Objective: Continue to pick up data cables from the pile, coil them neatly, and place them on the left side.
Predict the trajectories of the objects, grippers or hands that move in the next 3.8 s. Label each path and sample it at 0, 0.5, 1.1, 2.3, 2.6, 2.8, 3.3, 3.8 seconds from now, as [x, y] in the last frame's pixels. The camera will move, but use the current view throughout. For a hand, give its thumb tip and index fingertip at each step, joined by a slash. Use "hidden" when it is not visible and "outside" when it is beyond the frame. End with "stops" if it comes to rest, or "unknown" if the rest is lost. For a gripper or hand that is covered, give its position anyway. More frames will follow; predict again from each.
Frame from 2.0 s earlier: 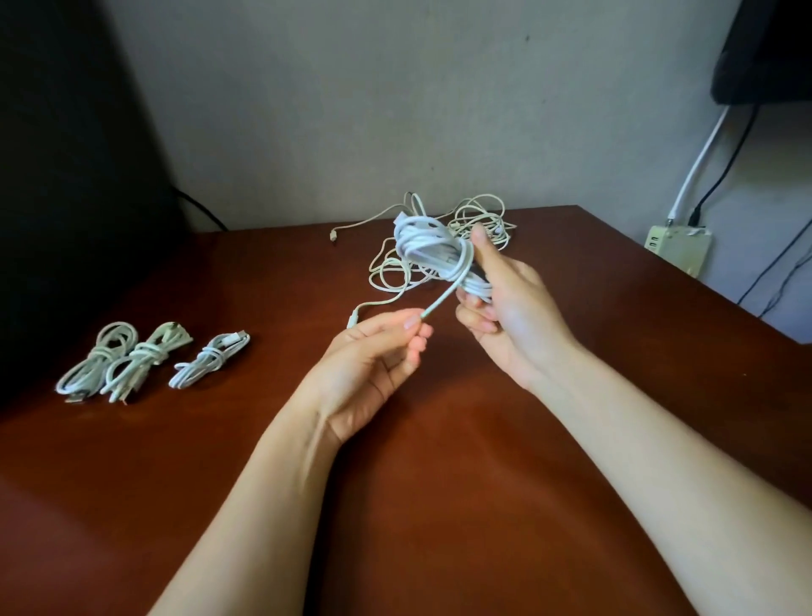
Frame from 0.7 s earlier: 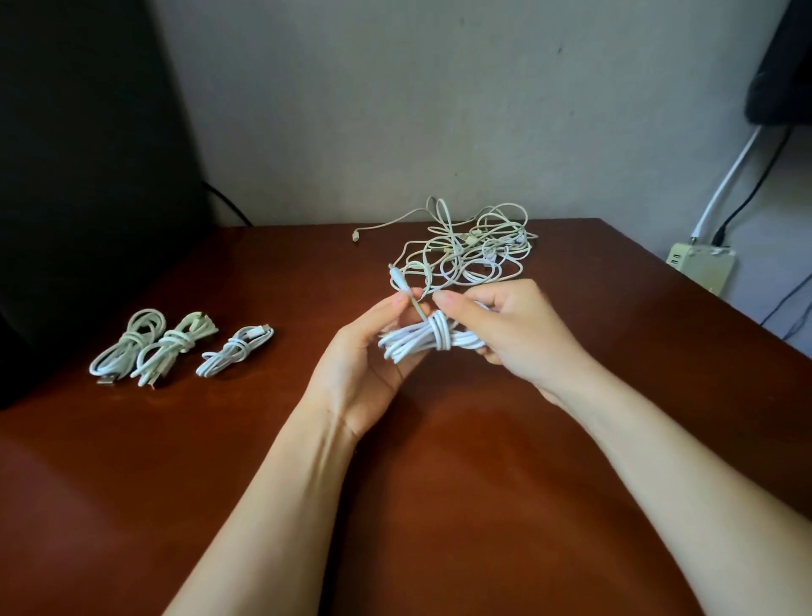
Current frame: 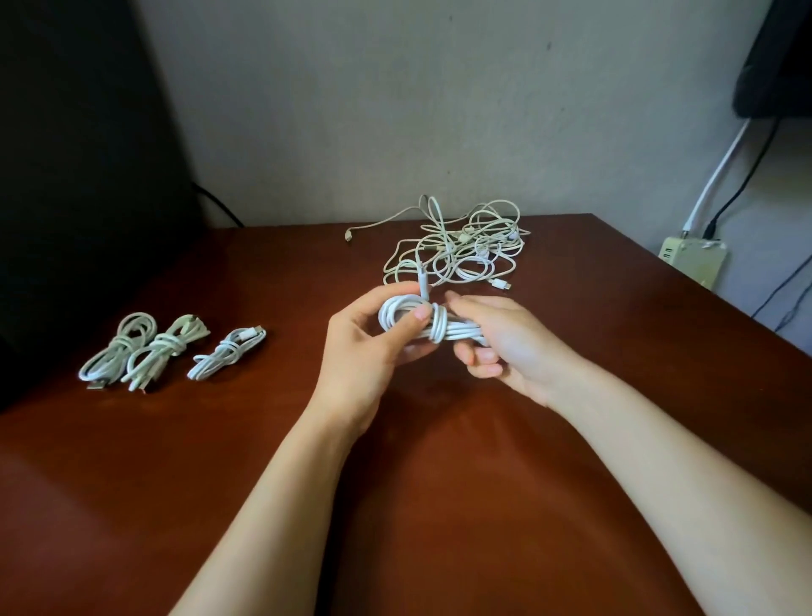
thick white data cable: [434, 323] [430, 326] [437, 329] [463, 345] [446, 322] [426, 303] [443, 325] [445, 353]
left hand: [429, 309]/[433, 289] [422, 311]/[437, 299] [427, 323]/[448, 285] [460, 325]/[480, 328] [430, 305]/[456, 297] [406, 291]/[422, 269] [424, 309]/[449, 284] [438, 331]/[461, 313]
right hand: [442, 294]/[435, 320] [446, 267]/[424, 308] [447, 280]/[457, 317] [452, 278]/[445, 291] [449, 274]/[461, 273] [433, 292]/[421, 298] [468, 246]/[451, 276] [434, 324]/[426, 342]

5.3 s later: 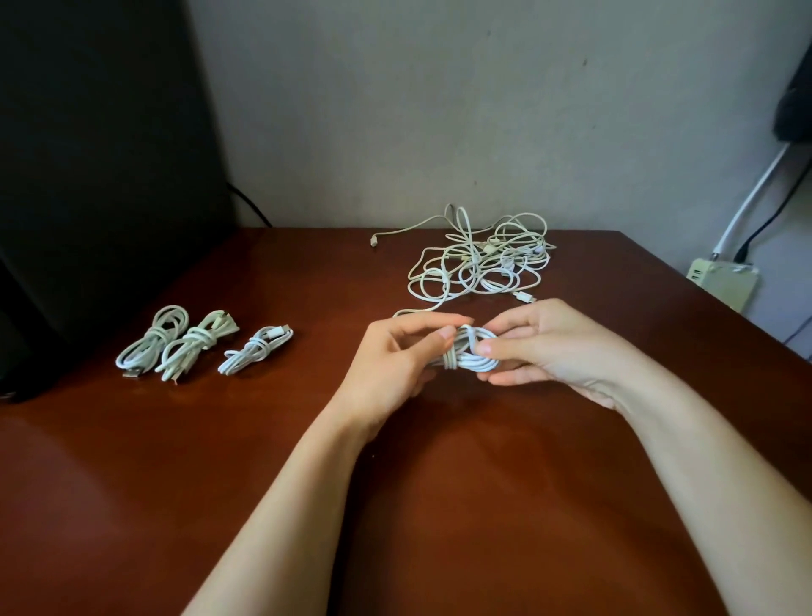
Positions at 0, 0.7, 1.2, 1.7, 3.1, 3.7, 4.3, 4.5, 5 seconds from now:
thick white data cable: [462, 351] [472, 322] [462, 333] [459, 314] [456, 320] [462, 339] [469, 333] [460, 333] [363, 341]
left hand: [452, 329]/[473, 324] [463, 324]/[469, 314] [466, 334]/[471, 344] [455, 307]/[475, 316] [461, 317]/[465, 336] [459, 308]/[483, 335] [474, 361]/[474, 324] [465, 357]/[467, 329] [374, 344]/[368, 329]
right hand: [472, 355]/[467, 344] [473, 331]/[472, 303] [474, 349]/[460, 314] [465, 297]/[458, 296] [478, 304]/[475, 318] [475, 300]/[469, 316] [481, 301]/[474, 314] [474, 316]/[462, 316] [376, 316]/[360, 318]

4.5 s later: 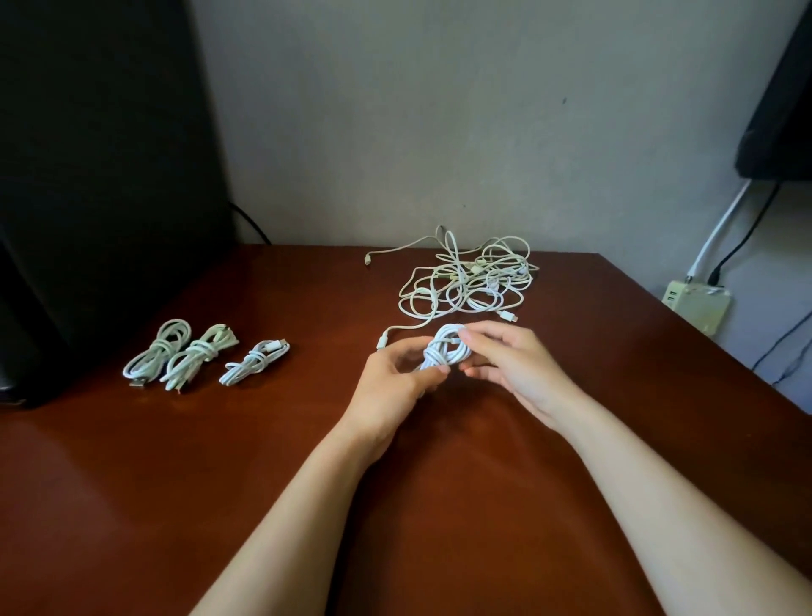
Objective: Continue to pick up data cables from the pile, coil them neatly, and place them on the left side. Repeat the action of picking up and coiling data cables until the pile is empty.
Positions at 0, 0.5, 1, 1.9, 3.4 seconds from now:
thick white data cable: [443, 349] [360, 355] [81, 383] outside [99, 419]
white USB data cable: [436, 290] [436, 290] [436, 290] [436, 290] [460, 310]
left hand: [448, 371]/[450, 345] [364, 359]/[359, 345] [96, 387]/[96, 361] [103, 399]/[92, 342] [446, 352]/[465, 368]
right hand: [457, 334]/[446, 334] [367, 332]/[352, 335] [132, 367]/[100, 345] [83, 379]/[83, 334] [487, 322]/[469, 322]

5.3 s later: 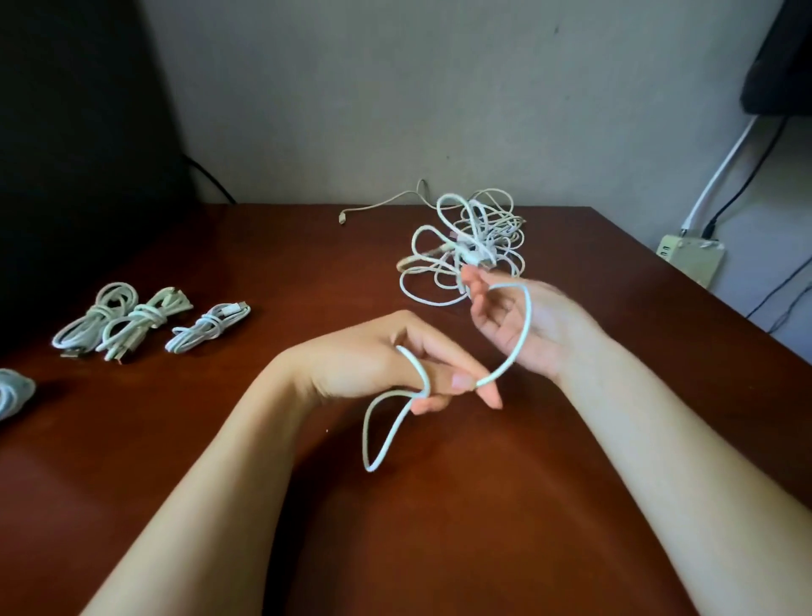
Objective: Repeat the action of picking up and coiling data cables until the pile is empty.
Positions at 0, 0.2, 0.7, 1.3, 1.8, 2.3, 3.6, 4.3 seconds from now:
white USB data cable: [510, 358] [497, 288] [440, 237] [459, 202] [393, 259] [432, 273] [339, 263] [355, 316]
left hand: [427, 366]/[450, 358] [438, 328]/[459, 333] [331, 285]/[352, 243] [417, 259]/[435, 244] [404, 253]/[423, 273] [424, 277]/[441, 267] [251, 193]/[264, 170] [272, 201]/[290, 171]
right hand: [468, 276]/[461, 272] [535, 225]/[521, 210] [553, 216]/[543, 198] [525, 216]/[513, 196] [455, 270]/[428, 217] [551, 243]/[511, 193] [398, 338]/[396, 327] [421, 352]/[432, 362]

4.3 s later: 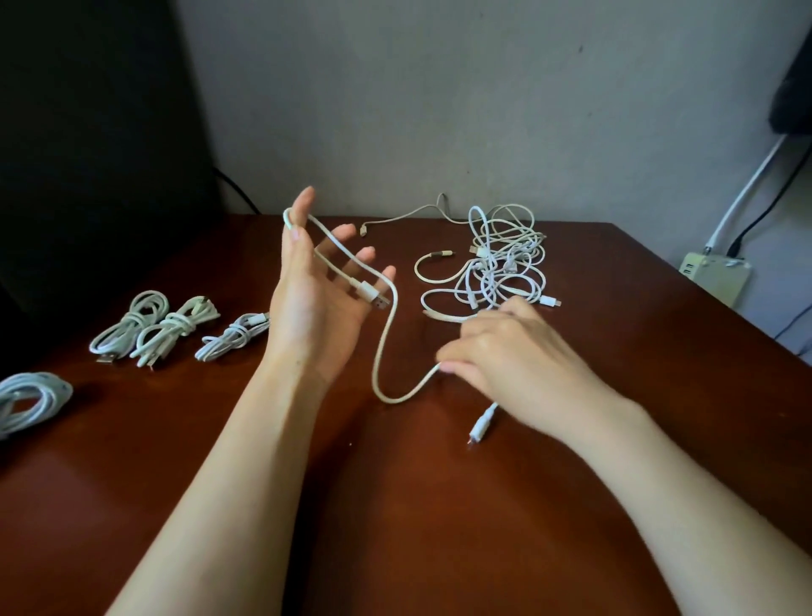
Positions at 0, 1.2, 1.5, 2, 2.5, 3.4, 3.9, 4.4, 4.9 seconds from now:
white USB data cable: [384, 333] [382, 329] [415, 306] [473, 316] [438, 290] [421, 274] [382, 265] [363, 262] [349, 266]
left hand: [304, 217]/[322, 188] [326, 231]/[359, 230] [411, 249]/[436, 269] [492, 319]/[487, 302] [453, 305]/[473, 286] [435, 270]/[453, 274] [389, 239]/[396, 243] [361, 236]/[368, 236] [352, 261]/[369, 269]
right hand: [444, 368]/[454, 378] [404, 356]/[409, 360] [450, 303]/[437, 309] [531, 248]/[515, 256] [504, 261]/[497, 254] [443, 303]/[453, 318] [420, 344]/[402, 357] [475, 294]/[465, 293] [409, 363]/[390, 353]

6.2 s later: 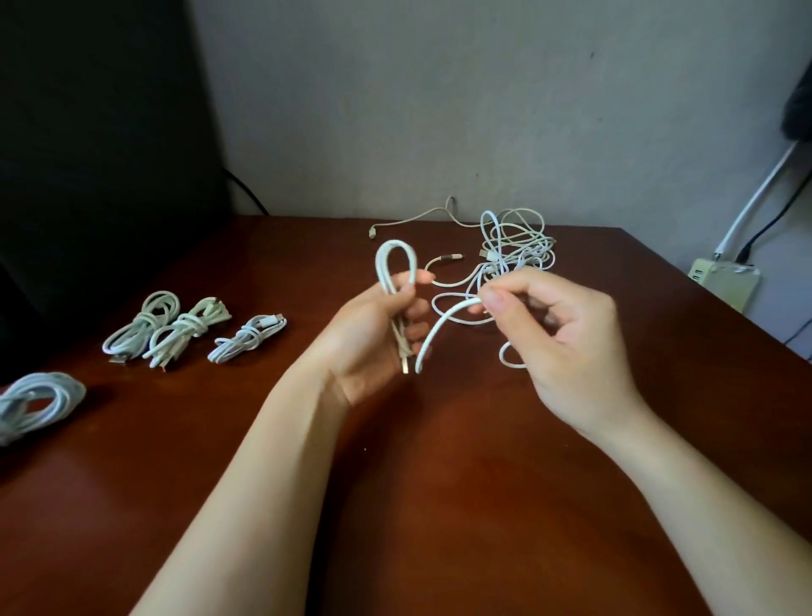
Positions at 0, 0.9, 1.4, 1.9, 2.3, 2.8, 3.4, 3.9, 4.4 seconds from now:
white USB data cable: [397, 298] [496, 333] [442, 281] [449, 287] [427, 259] [416, 245] [382, 251] [378, 274] [422, 288]
left hand: [418, 288]/[437, 281] [524, 372]/[553, 348] [445, 276]/[480, 284] [472, 296]/[485, 314] [450, 263]/[462, 275] [444, 244]/[451, 251] [406, 241]/[410, 250] [404, 265]/[410, 274] [438, 297]/[450, 322]
right hand: [485, 286]/[473, 303] [522, 255]/[536, 287] [482, 301]/[484, 304] [473, 313]/[489, 317] [524, 283]/[515, 275] [424, 368]/[410, 336] [449, 343]/[431, 344] [458, 339]/[469, 341] [457, 326]/[438, 316]

